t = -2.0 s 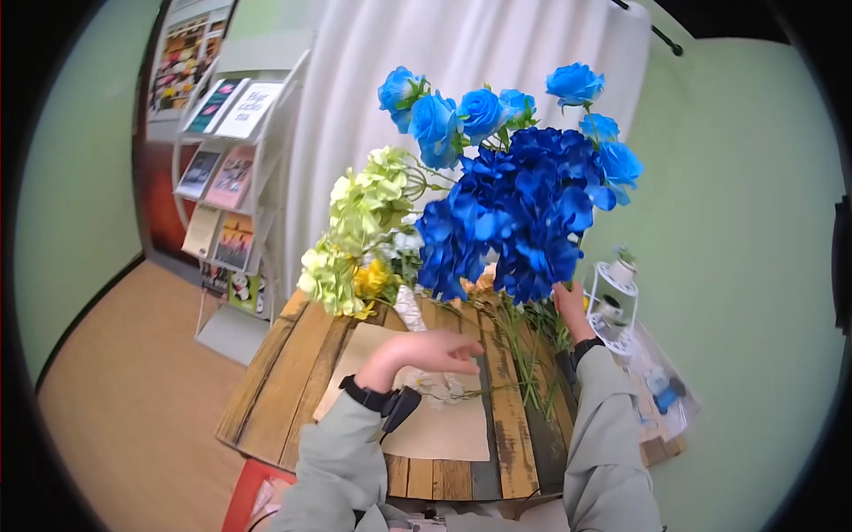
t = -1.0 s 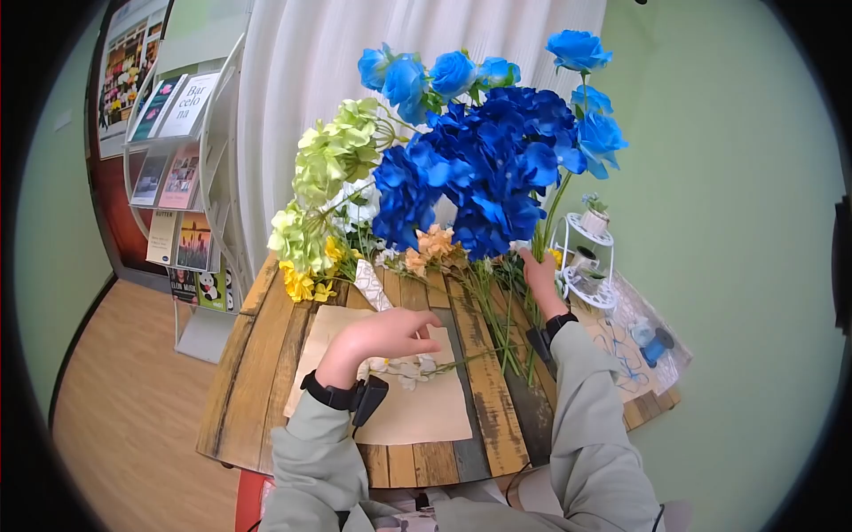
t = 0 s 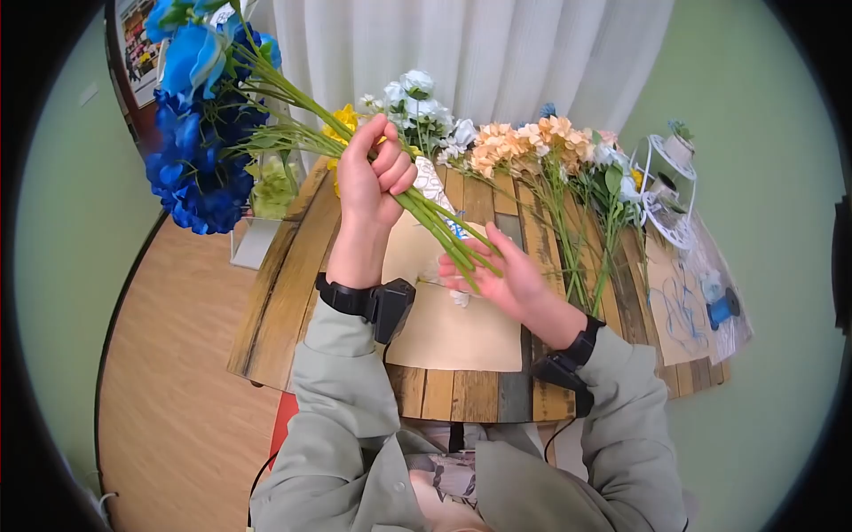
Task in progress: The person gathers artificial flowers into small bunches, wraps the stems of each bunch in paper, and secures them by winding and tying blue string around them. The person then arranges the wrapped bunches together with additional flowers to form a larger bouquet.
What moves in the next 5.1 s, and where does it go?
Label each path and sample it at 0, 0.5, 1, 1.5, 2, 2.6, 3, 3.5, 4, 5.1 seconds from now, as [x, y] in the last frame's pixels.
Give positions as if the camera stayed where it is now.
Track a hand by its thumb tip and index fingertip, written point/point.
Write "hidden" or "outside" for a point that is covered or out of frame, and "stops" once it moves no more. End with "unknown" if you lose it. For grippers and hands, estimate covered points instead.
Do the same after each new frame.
bunch of blue roses and blue and green hydrangeas: [246, 133] [283, 129] [293, 74] [302, 71] [243, 92] [319, 82] [321, 90] [321, 99] [314, 110] [201, 162]
dusty blue flower stem: [550, 117] [550, 117] [550, 117] [550, 117] [586, 97] outside outside outside outside [132, 91]
left hand: [376, 117]/[389, 131] [395, 119]/[407, 132] [412, 109]/[420, 121] [407, 116]/[406, 157] [396, 114]/[395, 159] [466, 143]/[479, 144] [473, 148]/[485, 145] [469, 145]/[491, 146] [478, 154]/[484, 144] [356, 114]/[382, 118]
right hand: [490, 222]/[451, 246] [495, 209]/[478, 212] [423, 244]/[437, 260] [484, 210]/[478, 219] [622, 187]/[620, 188] [481, 168]/[469, 162] [505, 158]/[493, 144] [545, 122]/[541, 109] [492, 194]/[479, 175] [489, 190]/[463, 209]

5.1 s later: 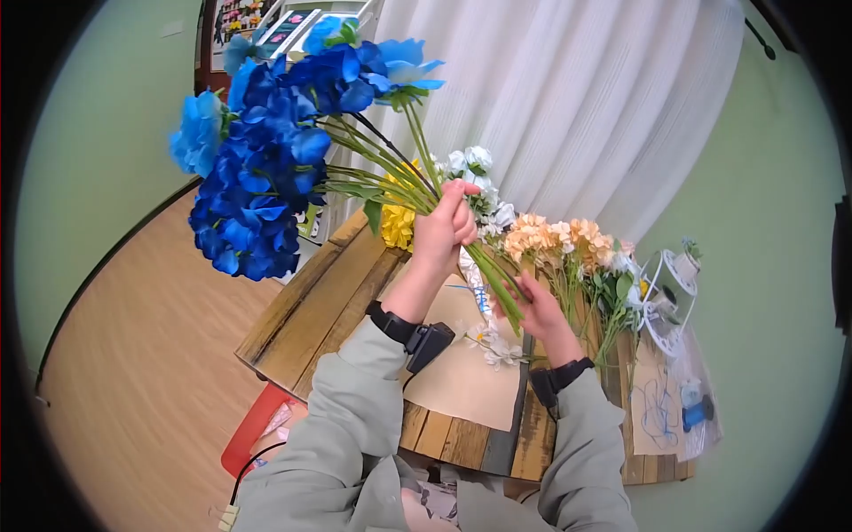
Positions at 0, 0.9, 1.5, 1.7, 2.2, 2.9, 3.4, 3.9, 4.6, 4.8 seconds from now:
bunch of blue roses and blue and green hydrangeas: [300, 160] [298, 169] [325, 167] [356, 168] [442, 190] [485, 187] [497, 226] [491, 214] [448, 157] [417, 156]
dusty blue flower stem: [244, 56] [249, 45] [276, 27] [293, 23] [421, 15] [484, 21] [515, 63] [501, 41] hidden hidden
left hand: [456, 182]/[474, 193] [482, 192]/[480, 195] [499, 202]/[500, 202] [524, 204]/[521, 203] [542, 220]/[538, 218] [568, 233]/[563, 235] [556, 261]/[551, 265] [561, 262]/[553, 271] [574, 235]/[560, 256] [552, 252]/[552, 258]
right hand: [526, 272]/[500, 282] [538, 281]/[507, 283] [540, 273]/[547, 254] [503, 279]/[511, 260] [521, 272]/[527, 281] [544, 275]/[548, 287] [555, 303]/[557, 295] [549, 291]/[550, 296] [547, 307]/[548, 317] [533, 309]/[537, 327]

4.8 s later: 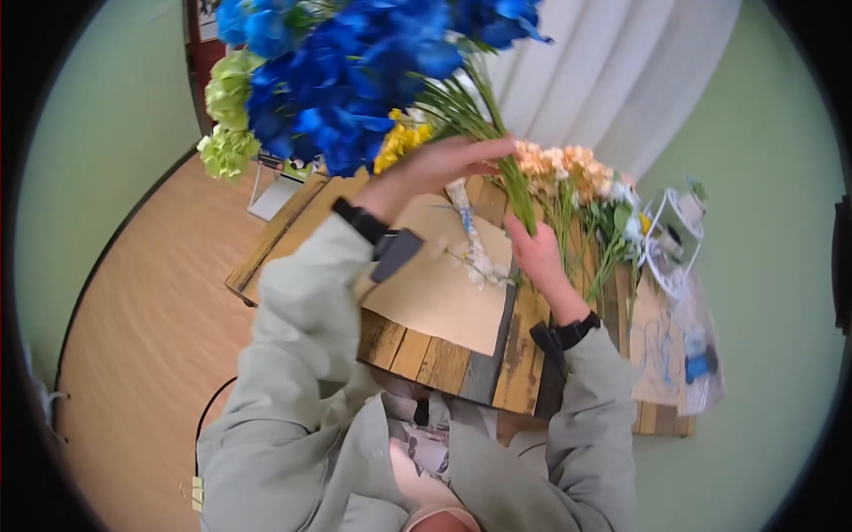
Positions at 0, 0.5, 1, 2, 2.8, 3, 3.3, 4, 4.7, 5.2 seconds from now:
bunch of blue roses and blue and green hydrangeas: [379, 73] [331, 179] [341, 205] [312, 203] [338, 211] [344, 218] [347, 216] [346, 217] [340, 215] [339, 216]
white blossom sprig: [486, 270] [486, 270] [491, 265] [559, 188] stops
wrapping paper sheet with beige and patterned sides: [437, 279] [437, 279] [437, 279] [428, 257] [458, 300] [461, 306] [457, 309] stops
left hand: [510, 145]/[517, 157] [413, 296]/[424, 278] [418, 284]/[422, 278] [404, 296]/[408, 288] [416, 296]/[423, 290] [422, 300]/[427, 295] [421, 297]/[427, 291] [412, 305]/[421, 300] stops
right hand: [508, 218]/[514, 239] [417, 279]/[431, 301] [491, 283]/[499, 273] [445, 320]/[445, 308] [511, 359]/[516, 355] [471, 392]/[472, 384] [421, 388]/[421, 378] [495, 261]/[509, 258] [504, 256]/[511, 251] [498, 250]/[501, 247]

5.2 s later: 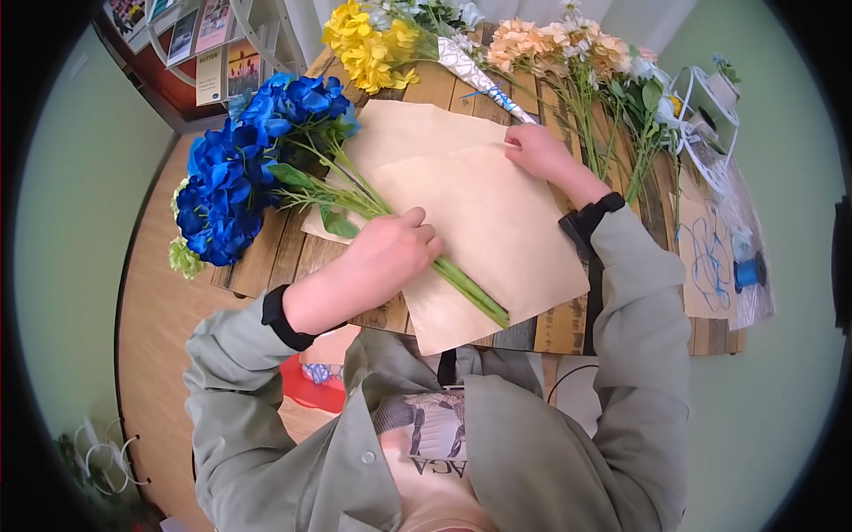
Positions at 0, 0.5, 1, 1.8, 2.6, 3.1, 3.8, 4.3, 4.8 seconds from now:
bunch of blue roses and blue and green hydrangeas: [286, 173] [281, 171] [296, 176] [292, 179] [307, 179] [319, 179] [281, 159] stops
wrapping paper sheet with beige and patterned sides: [466, 233] [454, 226] [467, 236] [454, 233] [458, 235] [462, 231] [456, 215] [441, 210] [443, 205]
left hand: [415, 260]/[420, 251] [411, 255]/[420, 246] [412, 253]/[421, 244] [415, 247]/[426, 237] [410, 273]/[413, 255] [416, 257]/[419, 247] [414, 199]/[417, 189] [358, 205]/[370, 176] [371, 189]/[371, 177]
right hand: [510, 153]/[513, 147] [437, 127]/[439, 124] [484, 302]/[485, 282] [477, 329]/[475, 320] [497, 329]/[508, 316] [522, 319]/[527, 316] [477, 293]/[474, 269] [481, 291]/[476, 276] [463, 292]/[465, 260]

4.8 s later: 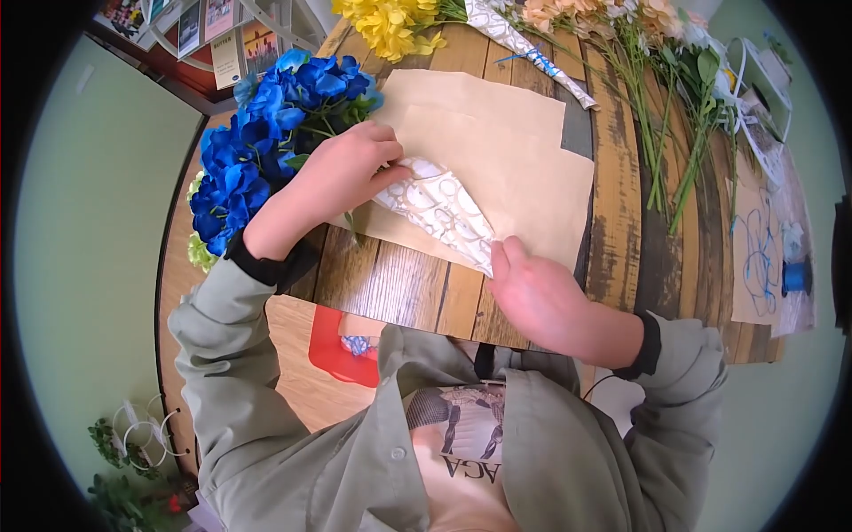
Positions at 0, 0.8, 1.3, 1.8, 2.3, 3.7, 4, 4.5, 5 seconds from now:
bunch of blue roses and blue and green hydrangeas: [293, 146] [302, 153] [291, 159] [292, 160] [286, 164] [286, 173] stops
wrapping paper sheet with beige and patterned sides: [479, 190] [480, 188] [474, 189] [473, 182] [467, 183] [473, 204] [475, 203] [485, 200] [486, 212]
left hand: [395, 175]/[393, 162] [403, 210]/[416, 193] [404, 205]/[405, 198] [410, 209]/[409, 203] [402, 206]/[413, 196] [428, 258]/[434, 230] [426, 258]/[430, 232] [431, 261]/[430, 229] [427, 238]/[434, 226]
right hand: [501, 289]/[504, 253] [507, 283]/[508, 271] [477, 287]/[492, 264] [456, 257]/[473, 240] [455, 260]/[476, 241] [524, 164]/[536, 156] [529, 153]/[545, 154] [534, 144]/[554, 151] [536, 159]/[561, 177]

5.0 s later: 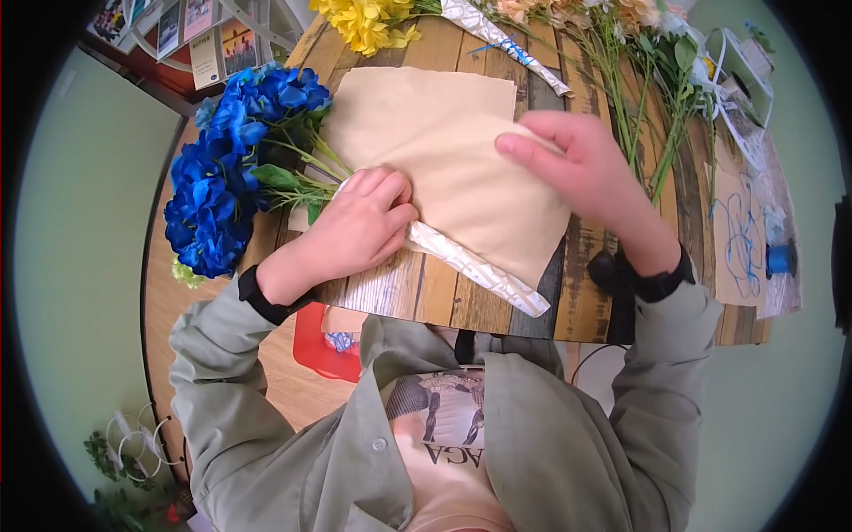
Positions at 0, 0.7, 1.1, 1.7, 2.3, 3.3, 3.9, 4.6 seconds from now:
bunch of blue roses and blue and green hydrangeas: [266, 170] [268, 172] [266, 175] [264, 176] [234, 149] [235, 185] [228, 158] [235, 142]
wrapping paper sheet with beige and patterned sides: [459, 199] [427, 262] [428, 264] [421, 281] [405, 268] [393, 267] [389, 267] [387, 260]
left hand: [401, 227]/[408, 215] [372, 277]/[381, 242] [345, 243]/[345, 215] [354, 232]/[358, 190] [385, 174]/[369, 183] [305, 127]/[297, 132] [325, 201]/[305, 162] [273, 194]/[261, 170]
right hand: [505, 144]/[531, 162] [390, 339]/[394, 332] [391, 333]/[394, 326] [442, 259]/[460, 237] [436, 263]/[448, 245] [426, 256]/[446, 237] [428, 256]/[446, 235] [431, 242]/[441, 230]

